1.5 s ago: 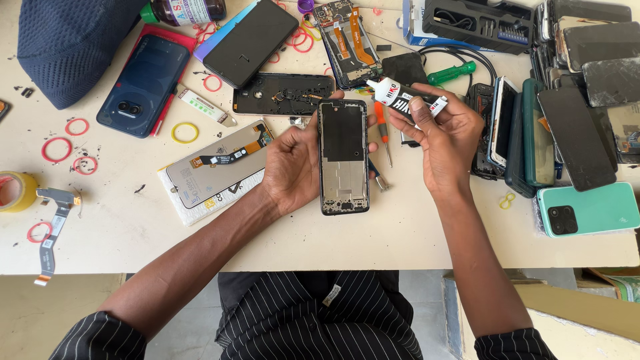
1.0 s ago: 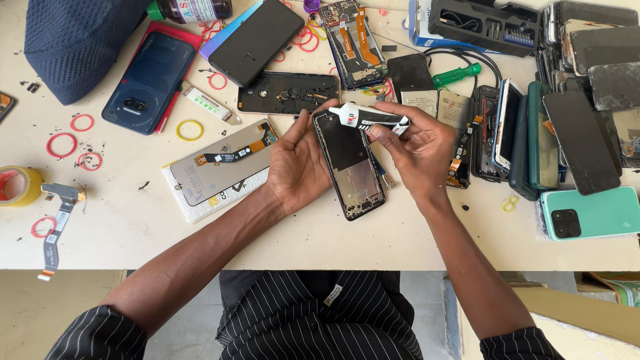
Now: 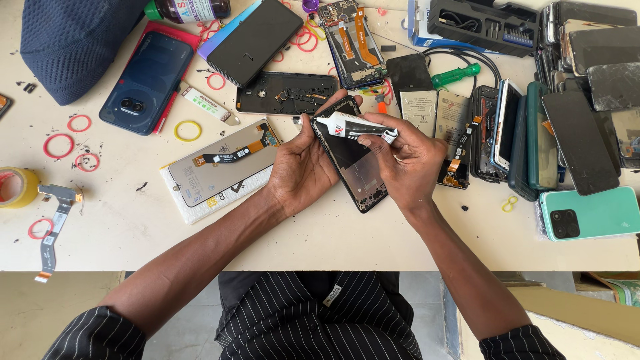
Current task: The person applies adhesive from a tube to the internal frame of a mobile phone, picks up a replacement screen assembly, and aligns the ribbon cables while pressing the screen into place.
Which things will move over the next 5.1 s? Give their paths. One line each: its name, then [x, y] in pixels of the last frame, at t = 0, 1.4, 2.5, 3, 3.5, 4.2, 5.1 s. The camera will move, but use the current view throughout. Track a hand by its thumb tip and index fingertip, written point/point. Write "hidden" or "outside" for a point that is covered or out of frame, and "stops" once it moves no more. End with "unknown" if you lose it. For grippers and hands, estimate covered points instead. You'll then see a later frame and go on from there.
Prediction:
black phone internal frame: [353, 156] [354, 155] [352, 156] [352, 155] [352, 156] [342, 164] [329, 157]
black and white adhesive tube: [356, 128] [362, 126] [364, 124] [363, 125] [362, 128] [411, 104] [376, 120]
left hand: [300, 109]/[342, 89] [300, 108]/[343, 90] [302, 109]/[343, 91] [301, 108]/[343, 90] [300, 108]/[343, 91] [297, 104]/[347, 90] [288, 97]/[340, 88]
right hand: [366, 133]/[371, 111] [371, 131]/[376, 109] [374, 131]/[380, 108] [372, 132]/[378, 109] [368, 134]/[376, 112] [401, 115]/[418, 92] [382, 96]/[386, 87]

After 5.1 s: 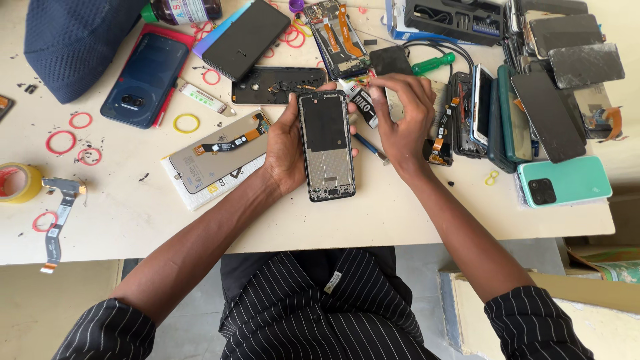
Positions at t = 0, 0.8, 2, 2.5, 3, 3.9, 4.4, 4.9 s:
black phone internal frame: [326, 146] [334, 160] [337, 163] [338, 162] [341, 166] [345, 169] [344, 167] [336, 159]
left hand: [288, 91]/[335, 84] [303, 103]/[349, 102] [311, 105]/[359, 105] [311, 105]/[359, 105] [312, 107]/[360, 106] [318, 107]/[370, 109] [316, 106]/[367, 109] [302, 102]/[351, 98]
right hand: [373, 88]/[376, 81] [383, 98]/[381, 94] [381, 98]/[377, 97] [380, 100]/[378, 99] [379, 99]/[377, 98] [383, 98]/[381, 95] [394, 95]/[384, 88] [401, 92]/[387, 93]

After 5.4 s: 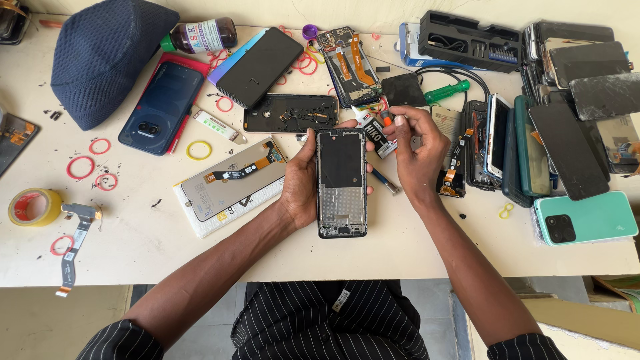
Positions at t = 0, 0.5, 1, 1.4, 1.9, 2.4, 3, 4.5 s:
black phone internal frame: [342, 183] [342, 183] [324, 172] [324, 178] [329, 178] [335, 182] stops
small white scrap: hidden hidden hidden hidden [377, 126] [365, 130] [360, 130] [357, 153]
left hand: [307, 126]/[358, 122] [308, 125]/[358, 122] [282, 118]/[332, 108] [288, 121]/[336, 115] [295, 121]/[341, 119] [309, 126]/[349, 120] [316, 134]/[350, 126] [315, 132]/[350, 123]
right hand: [397, 118]/[392, 110] [396, 119]/[389, 113] [412, 117]/[406, 106] [372, 153]/[363, 148] [381, 131]/[381, 120] [371, 136]/[372, 124] [366, 136]/[369, 126] [363, 154]/[363, 146]

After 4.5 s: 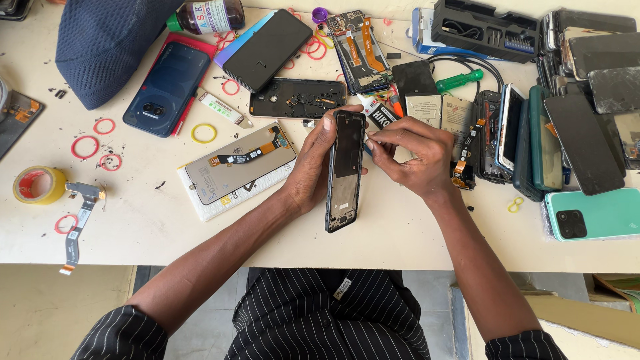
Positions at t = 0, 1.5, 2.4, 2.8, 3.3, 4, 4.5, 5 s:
black phone internal frame: [345, 171] [323, 144] [319, 143] [316, 145] [313, 147] [309, 145] [312, 156] [338, 173]
small white scrap: [366, 141] [360, 181] [354, 190] [350, 193] [350, 193] [355, 191] [368, 158] [384, 122]
left hand: [324, 117]/[360, 110] [288, 96]/[318, 81] [286, 98]/[317, 79] [295, 100]/[322, 82] [290, 97]/[320, 84] [281, 92]/[319, 83] [289, 95]/[336, 96] [339, 115]/[342, 93]
right hand: [372, 142]/[373, 134] [367, 186]/[365, 180] [364, 196]/[362, 191] [359, 199]/[358, 194] [360, 199]/[356, 194] [366, 193]/[360, 183] [375, 152]/[371, 153] [394, 116]/[390, 116]

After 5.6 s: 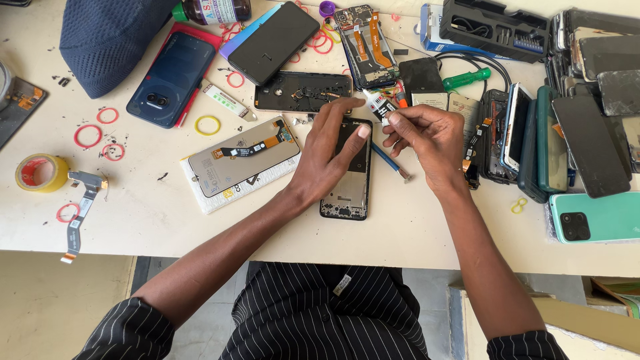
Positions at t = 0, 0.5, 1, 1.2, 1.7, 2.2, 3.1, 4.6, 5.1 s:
replacement screen with ribbon cable: [243, 156] [243, 156] [243, 156] [243, 156] [243, 156] [243, 156] [241, 164] [367, 103] [376, 152]
small white scrap: [385, 121] [374, 131] [365, 135] [362, 136] [360, 135] hidden hidden hidden hidden
left hand: [365, 129]/[359, 105] [365, 139]/[366, 128] [356, 133]/[352, 134] [351, 130]/[350, 134] [347, 127]/[343, 128] [333, 97]/[315, 127] [253, 62]/[254, 57] [274, 82]/[345, 69] [321, 97]/[404, 118]
right hand: [394, 117]/[389, 117] [384, 129]/[377, 126] [375, 137]/[373, 131] [373, 138]/[370, 133] [369, 139]/[366, 132] [396, 114]/[396, 107] [283, 173]/[252, 133] [372, 146]/[411, 92] [439, 89]/[438, 88]

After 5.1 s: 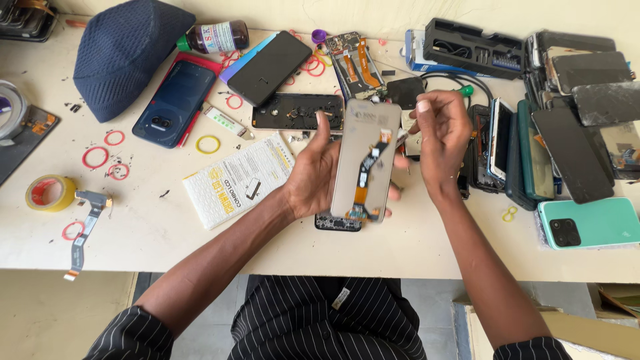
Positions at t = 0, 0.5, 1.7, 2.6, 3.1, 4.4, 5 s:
black phone internal frame: [337, 224] [337, 224] [337, 224] [337, 224] [337, 224] [337, 181] [338, 179]
replacement screen with ribbon cable: [366, 160] [371, 173] [399, 99] [402, 107] [399, 111] [377, 134] [390, 126]
left hand: [315, 112]/[392, 130] [321, 118]/[401, 155] [330, 100]/[324, 72] [346, 174]/[338, 114] [350, 179]/[339, 114] [348, 156]/[333, 132] [303, 103]/[345, 122]
right hand: [422, 103]/[421, 102] [424, 110]/[399, 120] [417, 112]/[411, 89] [417, 118]/[413, 93] [417, 115]/[411, 93] [398, 136]/[390, 114] [405, 126]/[401, 108]

